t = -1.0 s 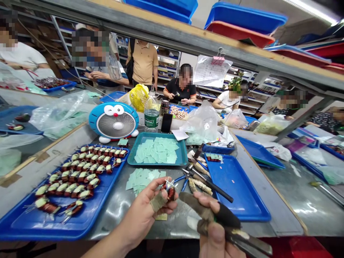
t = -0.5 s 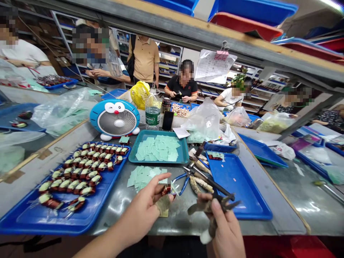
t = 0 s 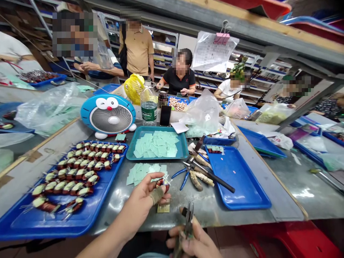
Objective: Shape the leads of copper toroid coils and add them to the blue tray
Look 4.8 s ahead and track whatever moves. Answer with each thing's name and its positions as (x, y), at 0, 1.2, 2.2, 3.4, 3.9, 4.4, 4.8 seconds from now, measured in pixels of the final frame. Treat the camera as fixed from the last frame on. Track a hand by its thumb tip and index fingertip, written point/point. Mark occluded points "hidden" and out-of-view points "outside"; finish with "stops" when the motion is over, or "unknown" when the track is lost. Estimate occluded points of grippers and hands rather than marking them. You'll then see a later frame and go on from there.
copper toroid coil: (162, 183) (145, 184) (224, 160) (222, 151) stops
copper toroid coil: (116, 158) (116, 158) (116, 158) hidden (131, 173) (162, 220) (160, 207)
left hand: (167, 186)/(163, 176) (157, 185)/(152, 174) (175, 198)/(173, 182) (113, 156)/(110, 154) (124, 166)/(128, 171) (165, 235)/(168, 208) (155, 203)/(158, 197)

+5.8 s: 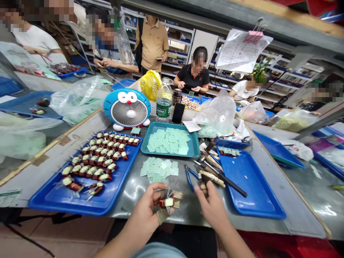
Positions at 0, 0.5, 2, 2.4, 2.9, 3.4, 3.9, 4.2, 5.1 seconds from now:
copper toroid coil: (167, 203) (176, 219) (172, 210) (173, 212) (171, 210) (174, 210) (172, 209) (176, 214) (173, 204)
pliers with tape-wrapped handles: (203, 186) (200, 205) (193, 217) (189, 214) (191, 213) (194, 216) (198, 211) (193, 212) (211, 208)
left hand: (173, 208)/(166, 190) (178, 225)/(185, 214) (175, 221)/(172, 201) (176, 221)/(179, 210) (177, 208)/(176, 221) (181, 218)/(179, 221) (172, 212)/(181, 215) (176, 211)/(186, 220) (179, 216)/(180, 206)
right hand: (195, 188)/(197, 192) (192, 214)/(190, 203) (197, 223)/(194, 203) (195, 223)/(189, 205) (207, 220)/(200, 219) (207, 221)/(198, 212) (207, 216)/(201, 212) (202, 217)/(203, 218) (205, 217)/(205, 212)

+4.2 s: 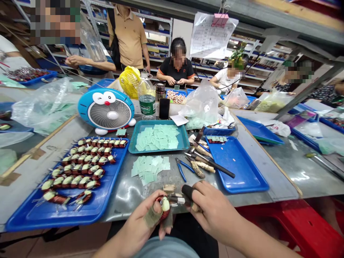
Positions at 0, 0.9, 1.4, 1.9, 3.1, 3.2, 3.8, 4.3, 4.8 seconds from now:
copper toroid coil: (163, 206) (160, 197) (168, 202) (160, 207) (169, 208) (170, 208) (171, 207) stops
pliers with tape-wrapped handles: (185, 201) (201, 194) (262, 224) (260, 188) (190, 201) (191, 200) (191, 209) (189, 205) (193, 200)
left hand: (161, 204)/(173, 210) (166, 208)/(168, 198) (175, 215)/(177, 205) (163, 218)/(167, 206) (170, 211)/(176, 211) (170, 210)/(176, 211) (175, 219)/(176, 206) (176, 214)/(176, 202) (180, 212)/(177, 206)
right hand: (192, 204)/(192, 205) (195, 203)/(196, 199) (210, 222)/(209, 198) (229, 190)/(235, 176) (200, 205)/(194, 202) (202, 202)/(195, 199) (194, 217)/(193, 219) (200, 210)/(190, 198) (206, 204)/(198, 204)

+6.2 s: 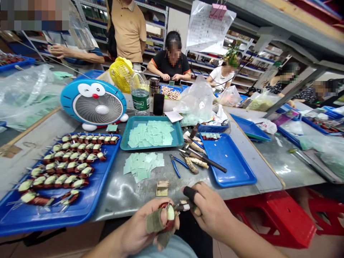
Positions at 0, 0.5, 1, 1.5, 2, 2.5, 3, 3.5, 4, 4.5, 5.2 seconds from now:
copper toroid coil: (167, 214) (165, 208) (162, 205) (160, 211) (165, 204) (158, 184) (166, 202) (170, 210) (164, 203) (167, 205) (165, 203)
pliers with tape-wrapped handles: (188, 206) (190, 200) (194, 196) (184, 197) (183, 201) (182, 205) (192, 193) (198, 204) (192, 209) (190, 192) (199, 194)
left hand: (166, 213)/(176, 225) (168, 213)/(173, 218) (168, 214)/(170, 216) (168, 223)/(167, 224) (173, 211)/(169, 210) (153, 189)/(160, 173) (170, 214)/(165, 196) (173, 219)/(177, 203) (171, 215)/(171, 194) (169, 215)/(172, 195) (172, 214)/(171, 192)
right hand: (194, 204)/(191, 204) (197, 202)/(189, 195) (198, 199)/(191, 193) (197, 197)/(192, 196) (194, 201)/(188, 201) (178, 218)/(179, 214) (177, 197)/(179, 186) (182, 207)/(182, 194) (181, 208)/(180, 196) (177, 196)/(180, 186) (182, 200)/(185, 189)

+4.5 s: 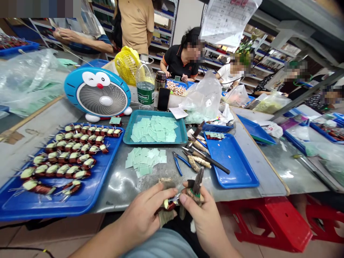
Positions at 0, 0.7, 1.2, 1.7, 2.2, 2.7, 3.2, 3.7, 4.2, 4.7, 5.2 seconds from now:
copper toroid coil: (170, 204) (169, 202) (169, 201) (146, 185) (155, 201) (157, 207) (156, 214) (158, 218) (157, 219) (157, 216) (150, 207)
pliers with tape-wrapped handles: (195, 192) (204, 197) (191, 209) (200, 178) (190, 190) stops
left hand: (172, 213)/(176, 194) (176, 213)/(176, 191) (176, 217)/(177, 193) (156, 190)/(151, 179) (165, 206)/(165, 197) (157, 214)/(161, 204) (157, 221)/(160, 215) (156, 230)/(158, 221) (158, 234)/(159, 227) (160, 227)/(163, 218) (160, 211)/(159, 201)
right hand: (182, 195)/(183, 184) (187, 200)/(189, 188) (189, 204)/(184, 203) (189, 182)/(194, 184) (165, 196)/(163, 194) (169, 211)/(164, 209) (170, 212)/(169, 218) (169, 216)/(172, 219) (172, 221)/(176, 222) (173, 215)/(170, 216) (185, 187)/(187, 191)

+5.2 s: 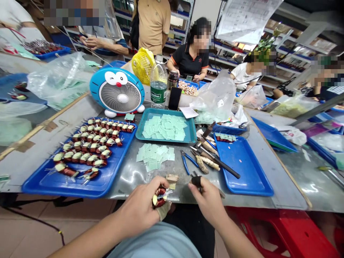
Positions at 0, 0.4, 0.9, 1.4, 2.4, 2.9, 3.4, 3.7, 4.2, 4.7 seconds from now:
copper toroid coil: (159, 198) (158, 195) (158, 195) (156, 192) (152, 184) (147, 183) (150, 184) (146, 181) (147, 181) (151, 184)
left hand: (168, 204)/(167, 194) (163, 201)/(163, 191) (164, 201)/(163, 192) (168, 201)/(165, 190) (168, 195)/(160, 181) (165, 191)/(154, 178) (170, 194)/(159, 182) (166, 189)/(155, 177) (166, 189)/(156, 177) (170, 192)/(160, 179)
right hand: (193, 185)/(194, 190) (189, 181)/(189, 182) (185, 189)/(185, 189) (178, 195)/(177, 192) (173, 196)/(176, 186) (180, 195)/(184, 183) (171, 197)/(167, 199) (179, 195)/(175, 195) (176, 186)/(174, 194) (175, 188)/(171, 193)

